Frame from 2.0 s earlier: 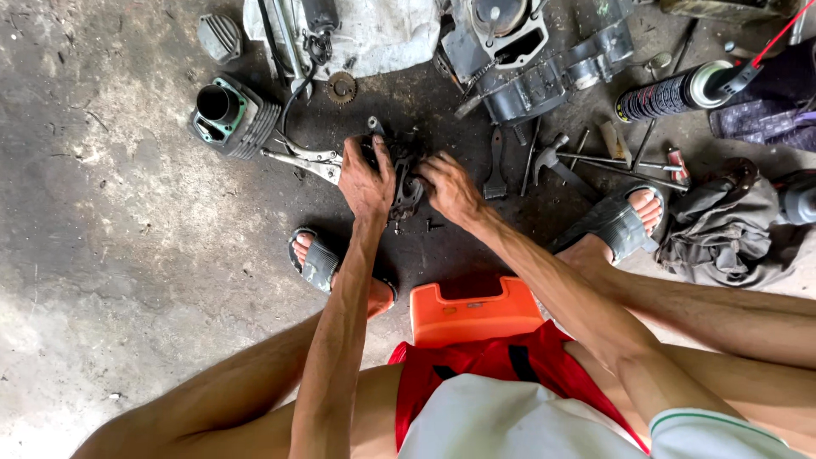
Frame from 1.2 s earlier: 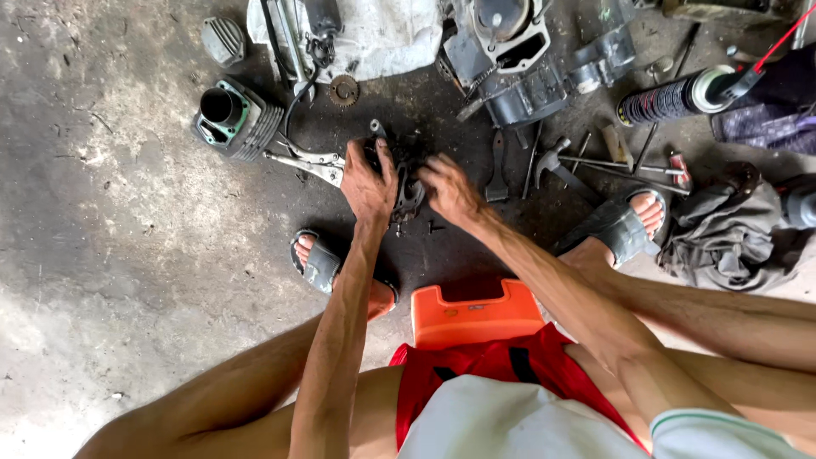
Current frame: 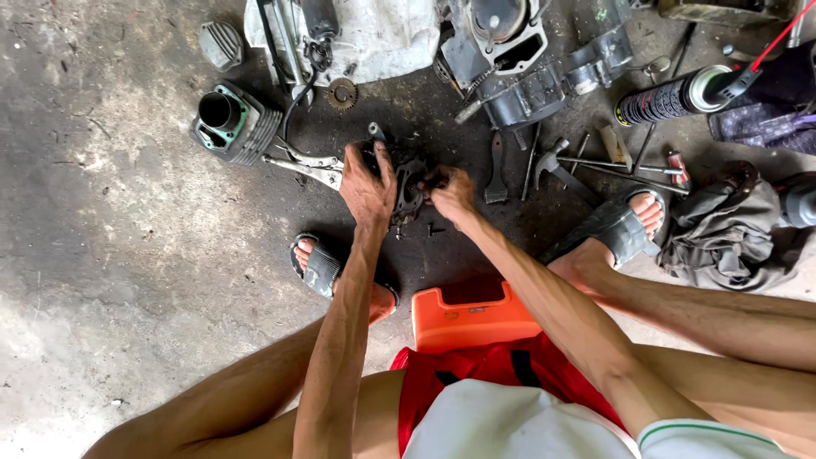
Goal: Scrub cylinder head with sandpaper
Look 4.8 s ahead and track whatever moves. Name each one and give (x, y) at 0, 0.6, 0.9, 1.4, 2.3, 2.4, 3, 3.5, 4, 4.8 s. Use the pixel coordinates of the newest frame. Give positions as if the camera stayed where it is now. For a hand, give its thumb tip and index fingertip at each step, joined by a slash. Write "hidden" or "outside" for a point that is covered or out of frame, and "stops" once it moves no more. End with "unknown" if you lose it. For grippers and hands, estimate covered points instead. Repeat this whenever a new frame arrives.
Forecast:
small dark piece of sandpaper: (432, 182) (431, 177) (432, 182) (430, 182) (414, 187) (414, 185) (413, 186) (422, 190) (420, 184) (426, 179)
right hand: (417, 184)/(421, 177) (420, 180)/(423, 173) (419, 182)/(419, 177) (418, 178)/(417, 175) (415, 195)/(414, 198) (415, 191)/(413, 193) (414, 193)/(412, 195) (420, 188)/(425, 182) (423, 182)/(414, 169) (414, 190)/(419, 183)

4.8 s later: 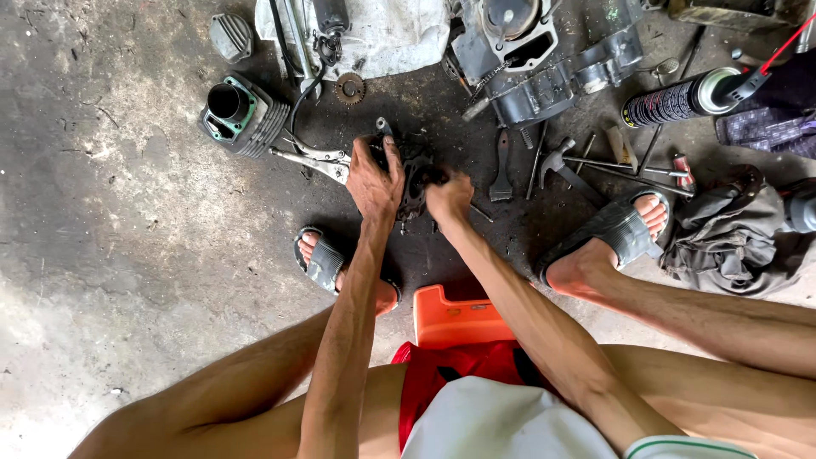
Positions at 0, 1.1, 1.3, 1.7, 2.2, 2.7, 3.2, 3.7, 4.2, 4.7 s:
finned cylinder head: (408, 181) (402, 182) (404, 180) (405, 180) (403, 178) (438, 164) (648, 335) hidden (715, 302) hidden
small dark piece of sandpaper: (433, 176) (425, 190) (434, 178) (473, 183) (475, 192) stops
silver locking pliers: (316, 159) (316, 159) (316, 159) (316, 159) (316, 162) (312, 163) (190, 142) hidden hidden hidden
left hand: (385, 141)/(377, 146) (379, 141)/(374, 144) (387, 140)/(377, 145) (389, 145)/(377, 157) (412, 174)/(379, 169) (434, 144)/(390, 154) (619, 348)/(390, 328) unknown
right hand: (422, 186)/(427, 180) (410, 187)/(410, 183) (419, 169)/(422, 170) (466, 173)/(466, 172) (430, 148)/(435, 165) (492, 113)/(479, 114) unknown

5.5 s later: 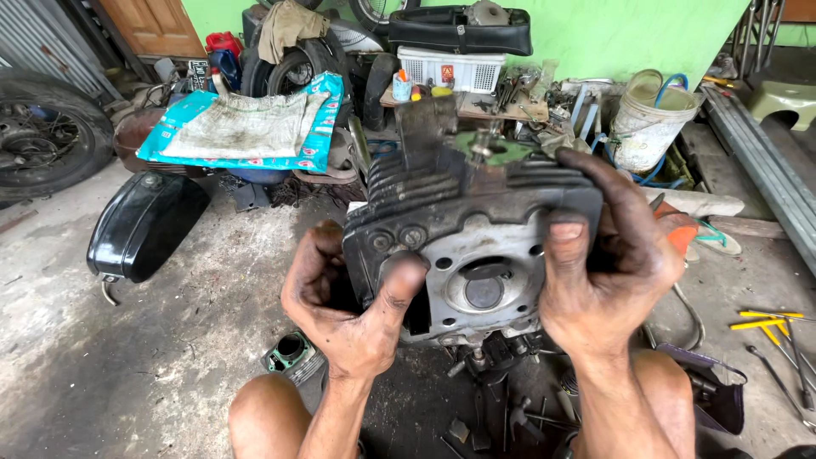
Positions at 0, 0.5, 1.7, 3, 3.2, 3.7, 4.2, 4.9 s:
finned cylinder head: (469, 242) (443, 260) (437, 250) (457, 249) (461, 255) (463, 269) (468, 267) (477, 282)
silver locking pliers: (361, 150) (351, 178) (367, 129) (343, 125) (341, 126) (335, 120) (331, 118) (307, 124)
left hand: (412, 265)/(369, 266) (398, 267)/(363, 272) (371, 312)/(333, 284) (405, 340)/(360, 302) (403, 347)/(338, 299) (414, 374)/(355, 317) (409, 363)/(354, 316) (382, 373)/(373, 328)
right hand: (564, 225)/(572, 161) (531, 223)/(536, 174) (506, 299)/(534, 224) (584, 302)/(572, 238) (596, 316)/(578, 244) (574, 334)/(586, 279) (564, 324)/(591, 267) (597, 299)/(607, 287)

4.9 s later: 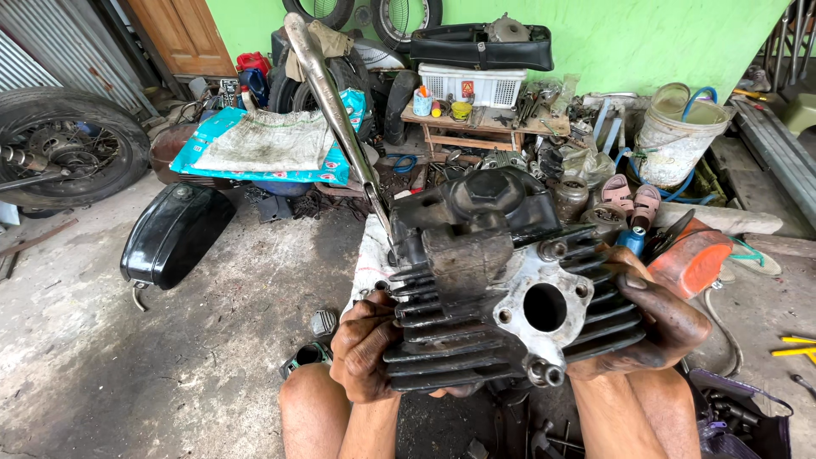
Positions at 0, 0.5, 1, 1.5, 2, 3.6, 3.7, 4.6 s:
finned cylinder head: (500, 283) (511, 281) (513, 280) (510, 270) (528, 281) (485, 339) (482, 336) (483, 260)
silver locking pliers: (339, 125) (340, 130) (336, 152) (342, 162) (343, 157) (293, 135) (296, 133) (390, 181)
left hand: (405, 370)/(396, 327) (444, 402)/(413, 332) (466, 377)/(427, 332) (501, 377)/(421, 330) (463, 409)/(422, 344) unknown
right hand: (625, 305)/(635, 292) (648, 220)/(601, 216) (645, 297)/(633, 245) (642, 311)/(640, 255) (655, 271)/(660, 266) (621, 381)/(581, 350) (616, 394)/(583, 365) (593, 222)/(582, 201)

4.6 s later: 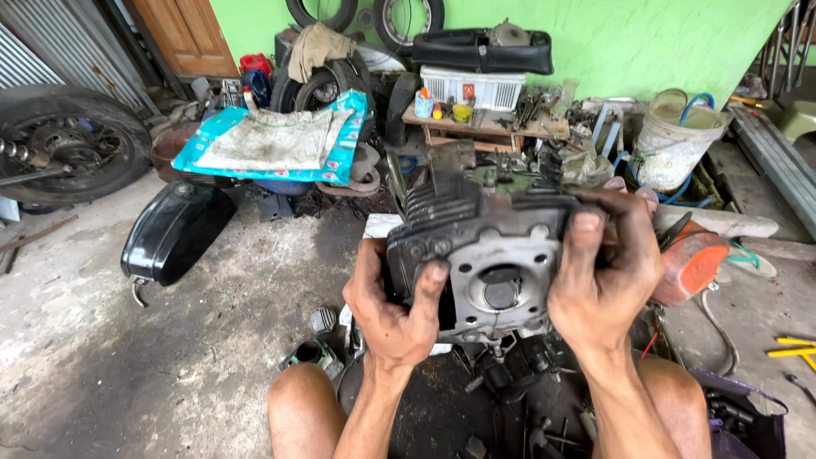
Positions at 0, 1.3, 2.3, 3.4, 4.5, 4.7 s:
finned cylinder head: (485, 255) (471, 270) (472, 266) (475, 266) stops
left hand: (436, 269)/(405, 266) (406, 214)/(416, 215) (414, 227)/(413, 234) (402, 235)/(398, 258) (396, 231)/(392, 266) (385, 238)/(383, 252)
right hand: (590, 219)/(580, 199) (523, 204)/(517, 203) (495, 224)/(507, 199) (569, 195)/(524, 194) (566, 202)/(551, 227) (565, 202)/(554, 232)

